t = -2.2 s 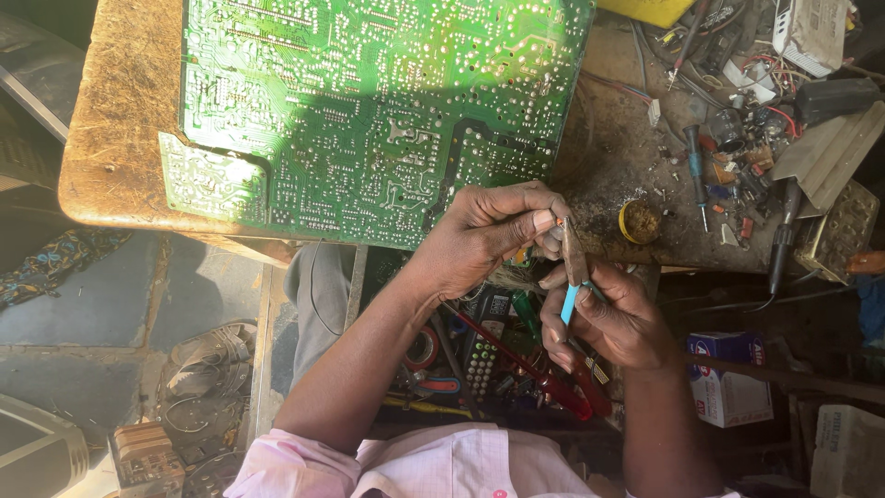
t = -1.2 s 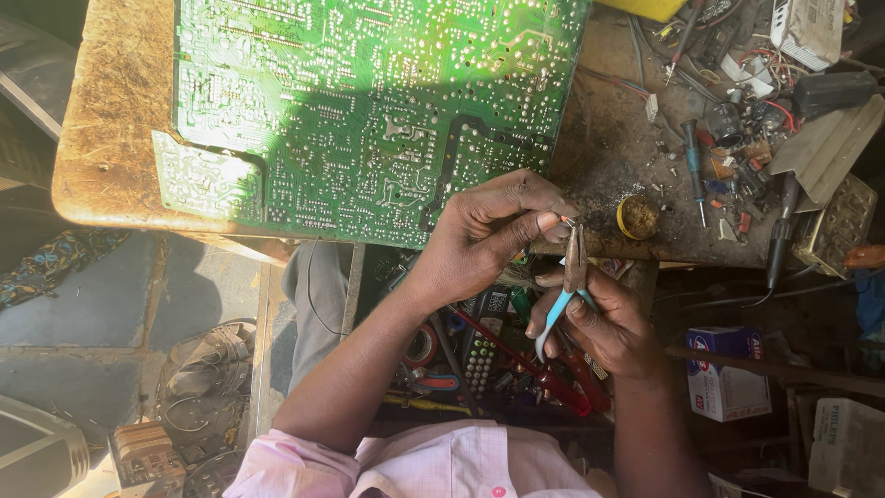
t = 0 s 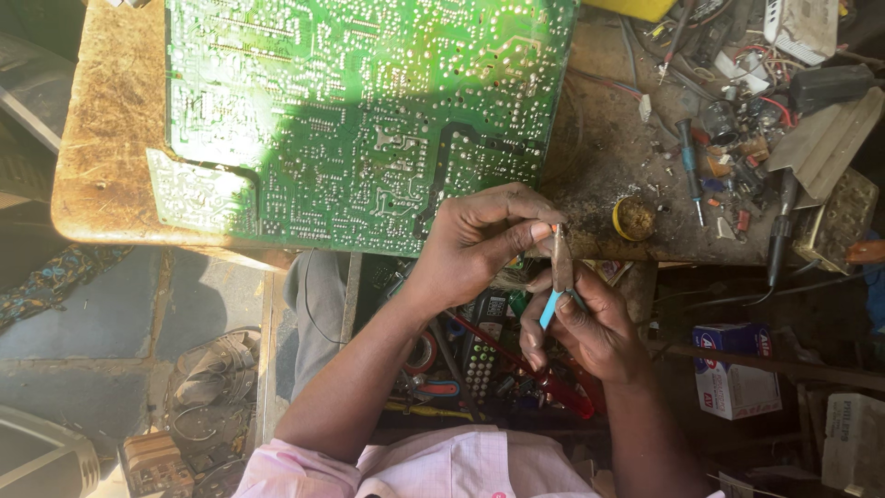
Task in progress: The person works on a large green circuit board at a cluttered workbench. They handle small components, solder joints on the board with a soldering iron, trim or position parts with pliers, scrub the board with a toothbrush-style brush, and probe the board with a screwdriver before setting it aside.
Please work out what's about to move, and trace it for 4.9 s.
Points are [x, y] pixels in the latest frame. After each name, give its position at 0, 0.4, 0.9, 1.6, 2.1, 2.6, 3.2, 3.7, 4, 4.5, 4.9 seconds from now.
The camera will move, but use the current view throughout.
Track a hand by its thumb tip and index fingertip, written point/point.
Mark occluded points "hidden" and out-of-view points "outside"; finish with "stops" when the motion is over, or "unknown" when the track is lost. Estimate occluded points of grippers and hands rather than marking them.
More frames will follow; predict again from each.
large green circuit board: [364, 86] [364, 86] [364, 86] [364, 86] [364, 86] [364, 86] [364, 86] [386, 109] [392, 113] stops
small green circuit board: [202, 195] [202, 195] [202, 195] [202, 195] [202, 195] [202, 195] [202, 195] [205, 205] [232, 228] [226, 222] [221, 217]
blue-handled pliers: [560, 284] [632, 243] [572, 178] [591, 162] stops
tiny electronic component: [559, 227] [499, 185] [502, 201] hidden hidden hidden hidden hidden hidden hidden hidden
left hand: [542, 230]/[558, 220] [492, 195]/[501, 179] [499, 209]/[503, 194] [529, 267]/[540, 234] [285, 210]/[280, 189] [243, 248]/[157, 224] [257, 249]/[157, 192] [249, 246]/[150, 191] [249, 266]/[181, 212] [195, 234]/[141, 197] [277, 231]/[140, 173]
right hand: [566, 298]/[529, 278] [609, 276]/[609, 224] [549, 209]/[577, 179] [567, 296]/[571, 283] outside [542, 265]/[577, 226] [576, 201]/[609, 181] [510, 265]/[528, 221] [540, 251]/[553, 214] [537, 256]/[552, 217] [505, 271]/[533, 225]

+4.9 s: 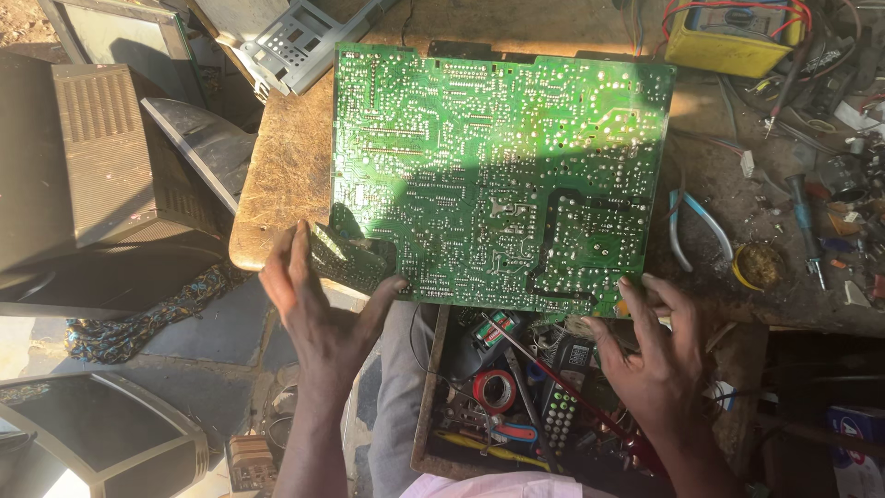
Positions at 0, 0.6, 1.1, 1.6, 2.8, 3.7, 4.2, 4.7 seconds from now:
large green circuit board: [495, 177] [520, 196] [569, 207] [571, 219] stops
small green circuit board: [348, 260] [388, 296] [433, 307] [427, 315] stops
yellow toothbrush: [495, 452] [495, 452] [495, 452] [495, 452] [495, 452] [536, 469] [599, 453] [473, 205]
left hand: [387, 271]/[297, 223] [431, 305]/[355, 239] [475, 328]/[395, 247] [425, 360]/[314, 323] [488, 410]/[490, 383] [526, 490]/[528, 452] [573, 490]/[578, 462] [475, 256]/[494, 194]
right hand: [592, 322]/[623, 279] [654, 322]/[668, 293] [705, 345]/[746, 316] [689, 415]/[702, 405] [564, 486]/[557, 466] [574, 491]/[570, 463] [699, 455]/[700, 414] outside

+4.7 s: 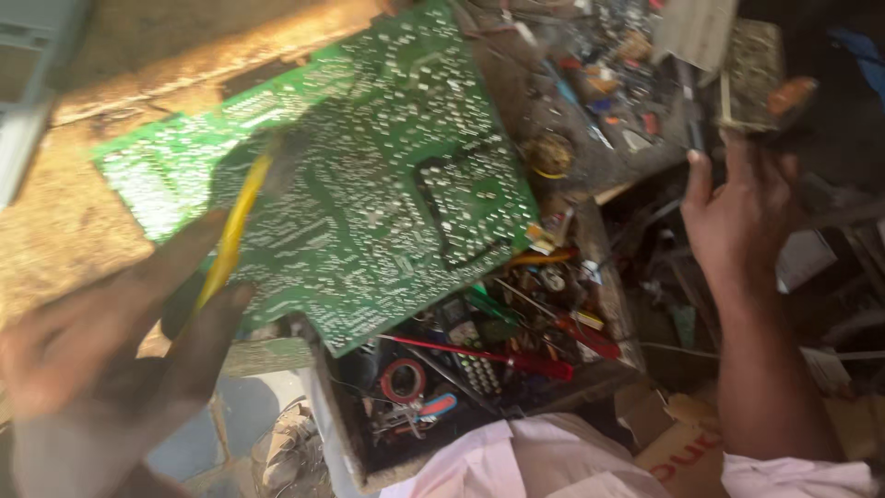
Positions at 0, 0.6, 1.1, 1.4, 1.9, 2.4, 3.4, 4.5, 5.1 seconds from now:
large green circuit board: [339, 187] [322, 169] [338, 179] [337, 182] [350, 183] [338, 179] [366, 170] stops
small green circuit board: [263, 356] [239, 336] [254, 339] [248, 337] [255, 339] [236, 334] [280, 340] stops
yellow toothbrush: [235, 228] [215, 59] [206, 61] [206, 72] [222, 80] [201, 82] [346, 163] [398, 218] [291, 184]
soldering iron: [693, 118] [654, 115] [619, 112] [546, 102] [536, 102] [537, 99] [507, 114] [546, 95] [517, 112]
left hand: [242, 285]/[214, 216] [269, 112]/[259, 49] [258, 102]/[233, 77] [255, 107]/[242, 57] [273, 116]/[260, 69] [261, 106]/[247, 55] [375, 246]/[350, 175] [413, 253]/[394, 199] [358, 233]/[313, 185]
right hand: [701, 164]/[726, 142] [706, 170]/[703, 162] [655, 115]/[643, 112] [596, 87]/[589, 89] [577, 87]/[573, 93] [569, 86]/[563, 86] [535, 104]/[532, 99] [589, 88]/[582, 95] [552, 98]/[547, 103]

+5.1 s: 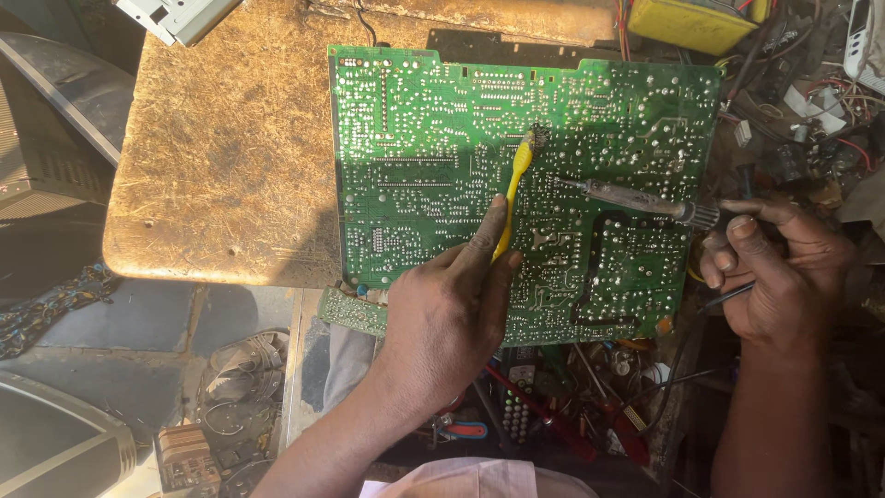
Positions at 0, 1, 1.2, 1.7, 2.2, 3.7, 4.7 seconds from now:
yellow toothbrush: [510, 201] [551, 205] [528, 180] [500, 193] [495, 191] [590, 231] [538, 192]
soldering iron: [696, 214] [712, 205] [836, 200] [717, 215] [701, 221] [782, 226] [689, 224]
left hand: [512, 263]/[497, 196] [520, 298]/[540, 218] [522, 283]/[536, 205] [511, 276]/[494, 211] [504, 264]/[479, 192] [531, 287]/[547, 197] [524, 274]/[518, 198]
right hand: [740, 220]/[731, 222] [768, 223]/[762, 222] [848, 252]/[842, 265] [766, 230]/[758, 234] [746, 229]/[735, 232] [821, 249]/[807, 255] [722, 232]/[716, 228]

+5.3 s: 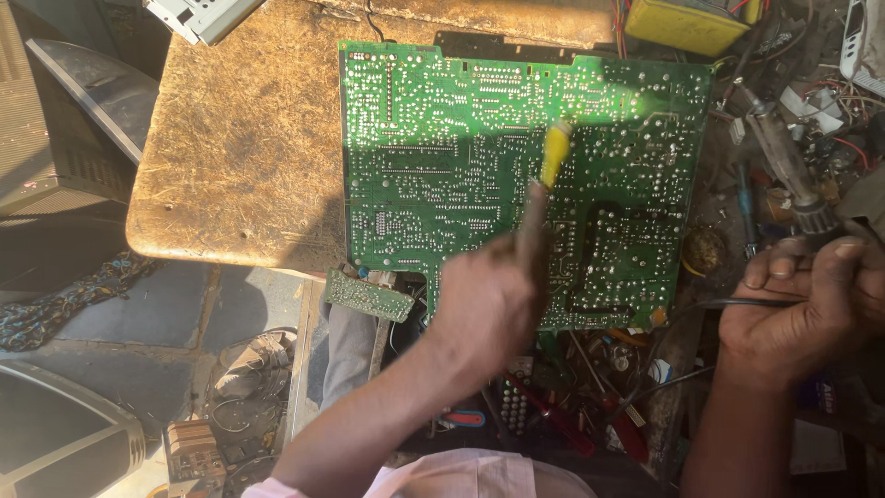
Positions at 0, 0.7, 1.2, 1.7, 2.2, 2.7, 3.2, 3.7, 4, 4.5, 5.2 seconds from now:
yellow toothbrush: [545, 180] [481, 175] [495, 179] [537, 182] [574, 251] [591, 304] [501, 177] [543, 185] [591, 293] [599, 320] [486, 177]
soldering iron: [814, 214] [688, 225] [685, 224] [684, 216] [769, 207] [715, 219] [686, 224] [679, 219] [773, 211] [726, 220] [695, 232]
left hand: [539, 279]/[546, 207] [490, 243]/[470, 177] [503, 248]/[486, 181] [521, 264]/[515, 187] [556, 302]/[571, 238] [563, 316]/[578, 256] [508, 244]/[489, 177] [516, 273]/[522, 191] [584, 323]/[604, 268] [561, 331]/[586, 269] [491, 254]/[474, 185]
right hand: [827, 251]/[802, 265] [729, 235]/[721, 234] [725, 233]/[716, 231] [714, 221]/[708, 217] [795, 236]/[780, 241] [757, 238]/[750, 236] [727, 231]/[718, 231] [712, 229]/[709, 223] [802, 237]/[788, 237] [763, 244]/[758, 239] [736, 242]/[728, 242]

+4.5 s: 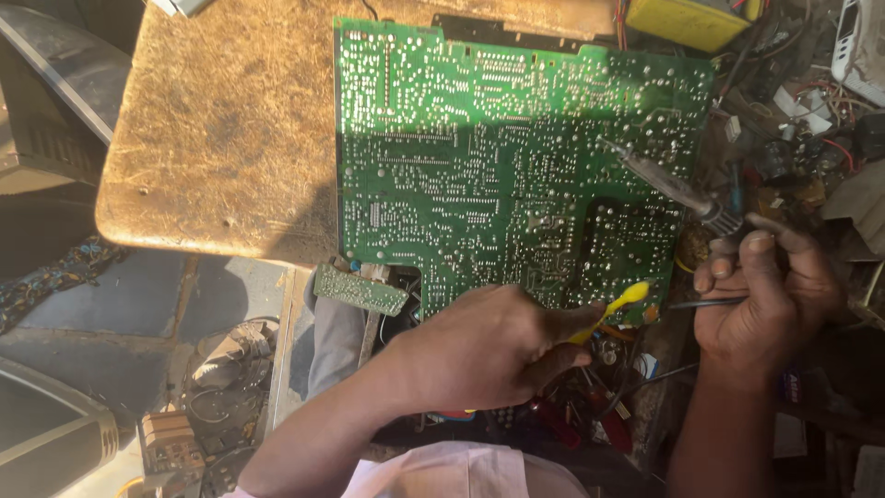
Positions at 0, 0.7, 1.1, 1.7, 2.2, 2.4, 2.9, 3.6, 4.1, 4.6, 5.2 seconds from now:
yellow toothbrush: [597, 318] [487, 169] [509, 180] [522, 185] [536, 185] [545, 188] [565, 214] [501, 194] [509, 198] [529, 188] [527, 172]
soldering iron: [719, 219] [688, 230] [684, 228] [689, 224] [686, 223] [682, 226] [744, 228] [686, 224] [693, 211] [689, 208] [762, 236]
left hand: [558, 328]/[585, 266] [490, 249]/[474, 177] [511, 255]/[495, 181] [525, 253]/[507, 181] [527, 260]/[521, 188] [505, 271]/[528, 193] [539, 288]/[556, 215] [499, 266]/[486, 197] [506, 269]/[495, 198] [532, 258]/[515, 186] [511, 266]/[530, 196]
right hand: [754, 243]/[750, 238] [728, 241]/[720, 241] [718, 241]/[713, 236] [722, 234]/[718, 230] [718, 229]/[715, 227] [717, 236]/[711, 233] [773, 251]/[769, 250] [726, 232]/[717, 233] [727, 220]/[725, 220] [719, 214]/[717, 210] [800, 252]/[796, 262]

